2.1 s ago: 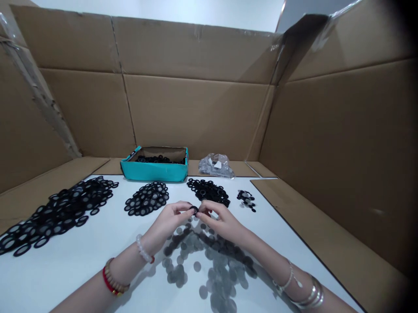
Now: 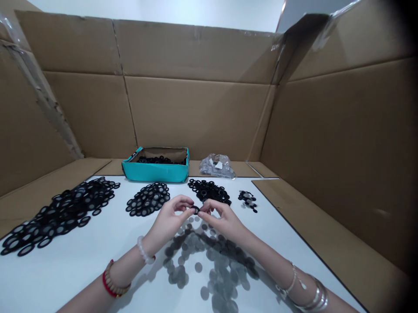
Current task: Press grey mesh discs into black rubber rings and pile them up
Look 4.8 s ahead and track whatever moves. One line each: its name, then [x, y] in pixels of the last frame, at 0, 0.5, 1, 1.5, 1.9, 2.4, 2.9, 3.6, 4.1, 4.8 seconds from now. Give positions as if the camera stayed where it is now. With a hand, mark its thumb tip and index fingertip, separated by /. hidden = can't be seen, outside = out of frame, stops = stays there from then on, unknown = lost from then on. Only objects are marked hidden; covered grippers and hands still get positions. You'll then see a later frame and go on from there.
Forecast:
black rubber ring: [196, 210] [196, 213] [196, 219] [195, 222] hidden hidden hidden hidden hidden hidden
black rubber ring: hidden hidden hidden hidden hidden hidden hidden [186, 206] [189, 215] [191, 219]
left hand: [196, 209]/[196, 206] [196, 213]/[195, 210] [197, 219]/[200, 214] [194, 216]/[194, 213] [164, 182]/[164, 183] [158, 185]/[159, 184] [165, 195]/[169, 189] [187, 207]/[188, 211] [190, 214]/[188, 220] [195, 218]/[193, 224]
right hand: [200, 212]/[203, 217] [198, 215]/[201, 222] [197, 223]/[202, 228] [197, 229]/[198, 227] [220, 204]/[213, 196] [220, 204]/[215, 199] [215, 197]/[217, 195] [201, 237]/[199, 214] [205, 230]/[199, 221] [200, 221]/[196, 220]

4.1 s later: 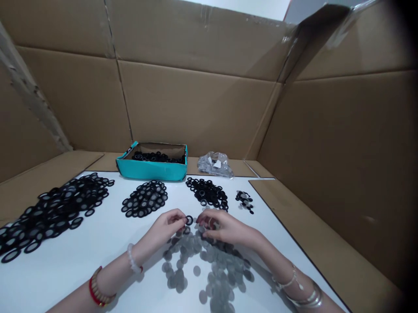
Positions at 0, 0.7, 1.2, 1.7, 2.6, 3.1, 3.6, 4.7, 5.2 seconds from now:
grey mesh disc: hidden [196, 228] [191, 223] [187, 219] [193, 223] [192, 222] [190, 221] hidden [190, 221]
left hand: [190, 219]/[188, 225] [195, 224]/[193, 229] [194, 224]/[194, 229] [191, 220]/[190, 224] [198, 225]/[195, 231] [195, 221]/[195, 221] [192, 218]/[192, 217] [193, 224]/[192, 229] [194, 218]/[192, 219]
right hand: [205, 235]/[198, 225] [200, 227]/[197, 225] [194, 223]/[198, 216] [197, 233]/[198, 225] [196, 222]/[203, 230] [197, 222]/[203, 231] [194, 223]/[198, 229] [199, 224]/[203, 232] [196, 224]/[199, 231]

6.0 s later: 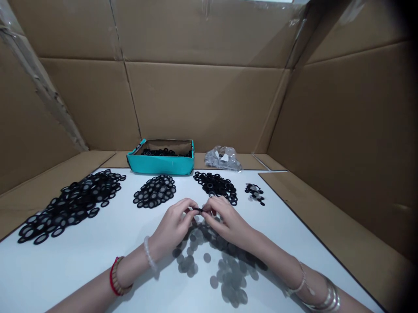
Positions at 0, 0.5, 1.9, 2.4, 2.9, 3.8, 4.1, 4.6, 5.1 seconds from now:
grey mesh disc: hidden hidden hidden hidden hidden [197, 213] [199, 210] [199, 206] [198, 204]
left hand: [196, 209]/[199, 214] [201, 210]/[202, 211] [198, 211]/[201, 215] [203, 209]/[204, 212] [198, 210]/[200, 213] [202, 214]/[194, 224] [201, 211]/[195, 220] [198, 204]/[202, 208] [196, 205]/[199, 206]
right hand: [204, 212]/[208, 219] [203, 213]/[208, 221] [202, 215]/[209, 225] [202, 213]/[208, 222] [202, 213]/[211, 223] [200, 216]/[209, 225] [201, 213]/[210, 222] [201, 208]/[209, 218] [203, 204]/[203, 210]

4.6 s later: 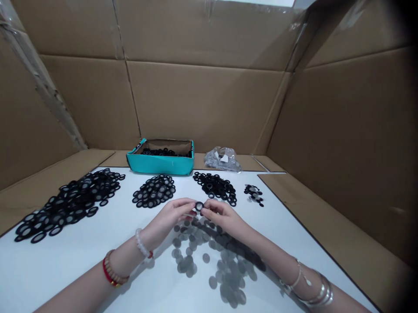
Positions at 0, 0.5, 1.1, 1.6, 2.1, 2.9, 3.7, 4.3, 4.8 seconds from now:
black rubber ring: hidden hidden hidden hidden [200, 193] [194, 203] [202, 208] stops
grey mesh disc: hidden hidden hidden hidden [204, 212] [194, 203] [202, 208] [200, 207] hidden
left hand: [198, 205]/[202, 209] [196, 205]/[199, 207] [159, 180]/[160, 183] [211, 188]/[211, 186] [202, 192]/[202, 195] [198, 203]/[196, 204] [205, 210]/[203, 216] [201, 210]/[205, 208] [200, 208]/[201, 209]
right hand: [201, 209]/[208, 219] [202, 205]/[203, 210] [205, 239]/[199, 229] [207, 234]/[205, 235] [209, 211]/[204, 215] [204, 217]/[202, 221] [204, 207]/[210, 214] [204, 210]/[205, 215] [204, 211]/[207, 216]

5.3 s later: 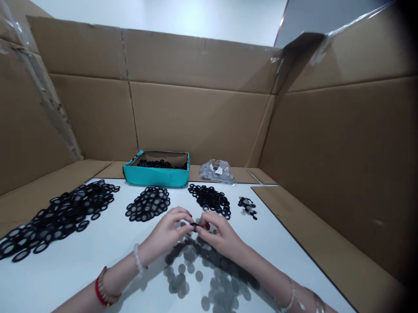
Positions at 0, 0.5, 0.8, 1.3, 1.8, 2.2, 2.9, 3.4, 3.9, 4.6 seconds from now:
left hand: [195, 226]/[195, 228] [195, 226]/[195, 226] [195, 224]/[195, 227] [195, 222]/[195, 227] [189, 223]/[193, 224] [193, 221]/[194, 224] [195, 224]/[196, 229] [196, 221]/[196, 231] [196, 223]/[198, 213] [151, 195]/[157, 188]
right hand: [198, 226]/[203, 234] [197, 226]/[202, 234] [200, 225]/[209, 235] [196, 225]/[200, 231] [197, 226]/[203, 234] [196, 224]/[200, 232] [196, 224]/[201, 235] [196, 223]/[207, 235] [204, 214]/[203, 231] [197, 254]/[189, 244]

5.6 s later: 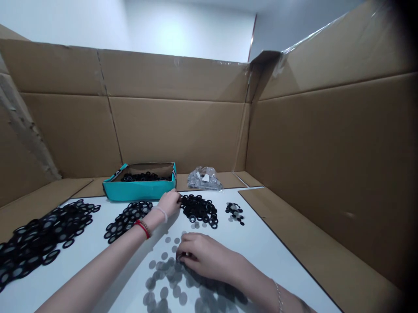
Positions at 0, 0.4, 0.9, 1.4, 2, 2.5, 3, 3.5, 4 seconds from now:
black rubber ring: hidden [180, 212] [177, 231] [172, 225] [179, 229] [175, 238] [174, 236] [174, 242] [176, 237]
grey mesh disc: hidden hidden hidden [191, 220] [179, 230] [177, 233] [174, 236] hidden hidden
left hand: [184, 200]/[184, 196] [180, 211]/[181, 216] [179, 233]/[179, 235] [172, 226]/[173, 230] [179, 236]/[179, 233] [179, 240]/[179, 244] [177, 233]/[176, 239] [172, 241]/[176, 245] [176, 238]/[178, 238]
right hand: [184, 259]/[180, 262] [190, 226]/[185, 226] [180, 233]/[178, 232] [191, 220]/[191, 219] [178, 234]/[178, 228] [177, 238]/[184, 248] [176, 239]/[182, 246] [178, 244]/[186, 254] [178, 240]/[186, 251]

